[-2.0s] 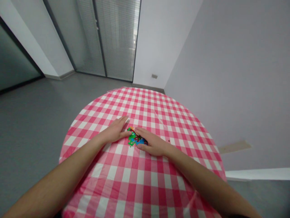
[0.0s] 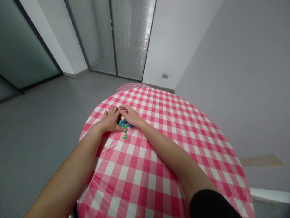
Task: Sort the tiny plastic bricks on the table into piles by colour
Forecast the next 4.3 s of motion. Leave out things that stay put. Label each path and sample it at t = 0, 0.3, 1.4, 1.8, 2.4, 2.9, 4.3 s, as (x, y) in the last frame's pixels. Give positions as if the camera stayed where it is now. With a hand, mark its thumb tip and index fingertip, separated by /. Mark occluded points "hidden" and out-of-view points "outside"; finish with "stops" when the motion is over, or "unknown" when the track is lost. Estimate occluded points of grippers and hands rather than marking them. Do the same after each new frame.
pile of tiny multicoloured plastic bricks: (124, 124) (130, 123) (121, 122) (117, 126) (122, 120) (131, 118) (132, 117)
left hand: (125, 130)/(122, 109) (131, 123)/(129, 110) (113, 103)/(113, 103) (117, 108)/(119, 109) (126, 121)/(123, 108) (130, 121)/(126, 109) unknown
right hand: (120, 111)/(117, 108) (136, 119)/(135, 110) (118, 108)/(120, 105) (110, 136)/(112, 127) (122, 117)/(125, 111) (135, 114)/(137, 107) (129, 124)/(129, 113)

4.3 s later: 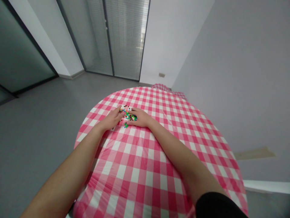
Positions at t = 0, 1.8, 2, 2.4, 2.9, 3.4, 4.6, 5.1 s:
pile of tiny multicoloured plastic bricks: (129, 117) (118, 116) (120, 118) (125, 118) (122, 119) (120, 120) (117, 121) (127, 120)
right hand: (126, 123)/(126, 112) (114, 118)/(114, 108) (117, 113)/(116, 115) (122, 124)/(124, 109) (123, 109)/(123, 107) (117, 124)/(117, 122) (112, 125)/(112, 119) (125, 127)/(129, 110)

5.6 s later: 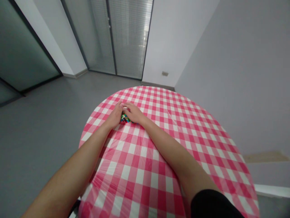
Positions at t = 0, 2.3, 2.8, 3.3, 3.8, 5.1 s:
pile of tiny multicoloured plastic bricks: (125, 118) (124, 112) (126, 115) stops
right hand: (124, 109)/(120, 107) (120, 115)/(120, 103) (176, 136)/(174, 126) (177, 159)/(176, 143) (178, 169)/(175, 149) (178, 169)/(175, 149)

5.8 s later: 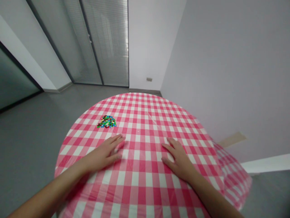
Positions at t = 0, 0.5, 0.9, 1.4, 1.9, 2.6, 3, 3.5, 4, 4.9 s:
pile of tiny multicoloured plastic bricks: (107, 122) (108, 122) (112, 124) (123, 130) (131, 137) (131, 141) (134, 140) (138, 143) stops
left hand: (121, 154)/(125, 139) (109, 120)/(107, 113) (117, 120)/(119, 117) (127, 128)/(129, 125) (137, 142)/(142, 137) (119, 146)/(120, 125) (135, 148)/(136, 128) (145, 147)/(148, 131) (125, 140)/(125, 126) (138, 133)/(141, 130)
right hand: (162, 157)/(162, 145) (171, 147)/(170, 145) (171, 147)/(169, 145) (170, 147)/(169, 145) (171, 147)/(168, 145) (170, 147)/(168, 145) (170, 147)/(168, 144) (171, 147)/(169, 145) (169, 147)/(168, 145) (150, 134)/(147, 134)

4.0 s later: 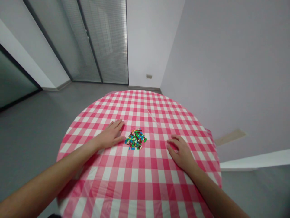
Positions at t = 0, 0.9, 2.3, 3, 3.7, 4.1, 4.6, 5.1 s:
long green plastic brick: hidden hidden (140, 132) (130, 120) (124, 114) (133, 116) (132, 116) (131, 116)
left hand: (125, 137)/(125, 124) (138, 130)/(141, 128) (141, 136)/(143, 133) (128, 121)/(129, 121) (123, 115)/(123, 116) (131, 116)/(132, 117) (130, 116)/(132, 116) (127, 116)/(130, 116)
right hand: (169, 144)/(167, 142) (149, 131)/(147, 132) (144, 135)/(141, 134) (149, 129)/(147, 129) (148, 130)/(146, 130) stops

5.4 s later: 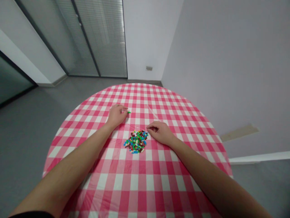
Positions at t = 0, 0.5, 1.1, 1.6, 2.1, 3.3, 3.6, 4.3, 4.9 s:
small green plastic brick: hidden hidden (143, 129) (139, 127) (125, 115) (127, 114) stops
small blue plastic brick: hidden hidden hidden hidden hidden hidden hidden (144, 137) (152, 123)
left hand: (126, 110)/(127, 109) (126, 111)/(130, 112) (144, 131)/(143, 131) (139, 127)/(138, 127) (123, 116)/(125, 117) (124, 120)/(129, 115) (126, 120)/(131, 118) (128, 122)/(133, 123) (128, 122)/(132, 123)
right hand: (149, 129)/(145, 130) (143, 141)/(139, 139) (144, 130)/(143, 132) (147, 128)/(144, 128) (150, 124)/(149, 126) (149, 128)/(147, 129) (148, 136)/(143, 135) (145, 139)/(143, 137) (153, 123)/(151, 123)

